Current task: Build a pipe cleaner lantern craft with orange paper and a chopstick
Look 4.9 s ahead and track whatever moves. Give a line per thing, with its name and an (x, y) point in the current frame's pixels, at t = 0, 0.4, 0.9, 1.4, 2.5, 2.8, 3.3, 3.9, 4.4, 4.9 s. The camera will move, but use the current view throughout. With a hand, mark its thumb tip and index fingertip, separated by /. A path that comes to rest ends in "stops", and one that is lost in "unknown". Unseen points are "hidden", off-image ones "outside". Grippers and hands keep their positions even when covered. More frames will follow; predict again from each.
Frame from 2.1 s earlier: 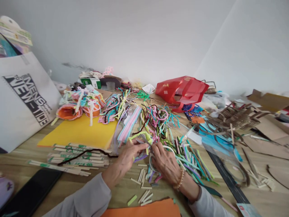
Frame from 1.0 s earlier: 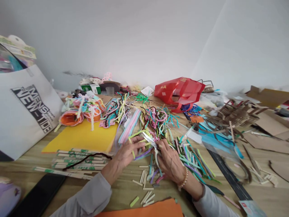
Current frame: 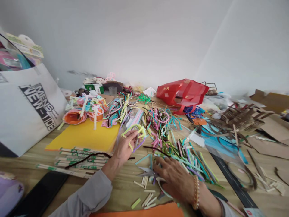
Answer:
yellow and purple pipe cleaner lantern frame: (135, 136) (137, 134) (140, 139) (140, 140) (138, 137) (140, 138) (146, 141) (148, 143) (145, 140) (145, 140)
left hand: (140, 133)/(138, 131) (146, 139)/(145, 138) (151, 147)/(152, 146) (151, 150)/(151, 148) (142, 136)/(143, 136) (134, 128)/(141, 132) (151, 143)/(158, 147) (151, 142)/(153, 142) (149, 142)/(148, 142) (149, 143)/(148, 145)
right hand: (162, 179)/(154, 170) (150, 144)/(149, 150) (151, 144)/(152, 146) (158, 142)/(153, 139) (160, 149)/(157, 152) (163, 152)/(162, 156) (159, 141)/(157, 141) (157, 142)/(156, 145) (154, 146)/(153, 150) (154, 144)/(152, 147)

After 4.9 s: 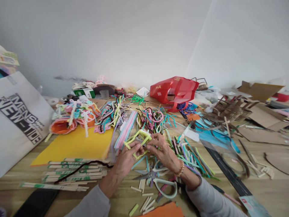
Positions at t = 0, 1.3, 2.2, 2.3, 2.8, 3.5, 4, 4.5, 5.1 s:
right hand: (148, 146)/(146, 149) (147, 149)/(148, 151) (147, 150)/(143, 156) (148, 151)/(144, 157) (148, 152)/(148, 157) (171, 131)/(170, 135) (164, 145)/(163, 148) (164, 144)/(165, 148) (178, 131)/(178, 133)

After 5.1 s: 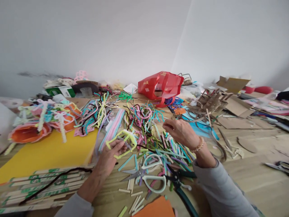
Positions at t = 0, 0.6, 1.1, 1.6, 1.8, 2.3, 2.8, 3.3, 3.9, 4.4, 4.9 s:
short yellow-green pipe cleaner piece: (122, 212) (122, 212) (122, 212) (122, 212) (120, 215) (134, 138) (133, 142) (132, 145) hidden hidden hidden
left hand: (126, 144)/(125, 144) (126, 144)/(124, 144) (126, 144)/(125, 145) (125, 144)/(124, 145) (125, 144)/(125, 145) (127, 145)/(127, 146) (130, 148)/(130, 147) (131, 149)/(130, 151) (130, 151)/(130, 152) (128, 151)/(133, 151) (128, 150)/(131, 152)
right hand: (165, 126)/(165, 128) (151, 149)/(148, 151) (157, 152)/(153, 153) (126, 212)/(124, 211) (125, 206)/(123, 207) (137, 146)/(136, 147) (136, 146)/(135, 147) (134, 148)/(134, 147) (129, 152)/(132, 148) (128, 152)/(132, 151) (129, 152)/(133, 150)

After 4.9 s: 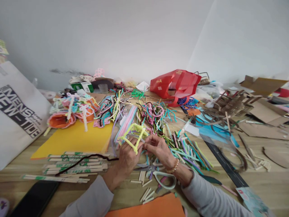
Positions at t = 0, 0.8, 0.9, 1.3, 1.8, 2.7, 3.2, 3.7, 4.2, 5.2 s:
left hand: (141, 143)/(143, 146) (143, 145)/(144, 147) (142, 144)/(144, 147) (139, 142)/(141, 144) (141, 143)/(143, 146) (140, 142)/(142, 144) (141, 144)/(143, 146) (141, 141)/(143, 143) (138, 138)/(139, 139) unknown
right hand: (142, 145)/(145, 145) (148, 147)/(146, 147) (149, 147)/(145, 149) (145, 144)/(146, 144) (143, 141)/(143, 148) (144, 140)/(141, 150) (144, 147)/(147, 152) (146, 143)/(148, 146) (155, 153)/(157, 158) (146, 143)/(146, 150)

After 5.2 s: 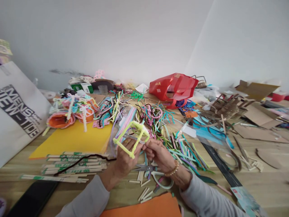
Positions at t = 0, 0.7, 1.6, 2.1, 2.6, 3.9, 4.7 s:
yellow and purple pipe cleaner lantern frame: (132, 138) (133, 135) (133, 137) (138, 140) (138, 144) (136, 139) (130, 133)
scissors with pale mint handles: (153, 169) (153, 169) (158, 169) (153, 142) (150, 144) (148, 144) (151, 169)
right hand: (145, 143)/(145, 150) (147, 150)/(147, 147) (163, 176)/(157, 169) (156, 150)/(152, 136) (153, 151)/(149, 139) (151, 150)/(146, 139) (158, 171)/(154, 171)

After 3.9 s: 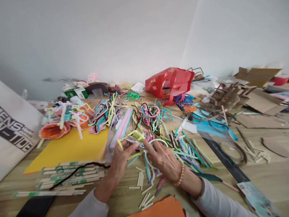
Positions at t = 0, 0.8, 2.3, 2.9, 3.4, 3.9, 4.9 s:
yellow and purple pipe cleaner lantern frame: (131, 143) (125, 137) (151, 160) (145, 152) (143, 150) (143, 152) (143, 148)
scissors with pale mint handles: (144, 147) (150, 174) (152, 177) stops
left hand: (141, 144)/(139, 139) (117, 133)/(121, 129) (136, 142)/(149, 152) (144, 148)/(147, 149) (145, 150)/(148, 147) (147, 152)/(149, 147) (145, 148)/(148, 142)
right hand: (149, 153)/(143, 141) (158, 174)/(154, 174) (155, 144)/(151, 143) (156, 139)/(152, 137) (151, 149)/(147, 147) (150, 150)/(148, 152) (147, 152)/(148, 154)

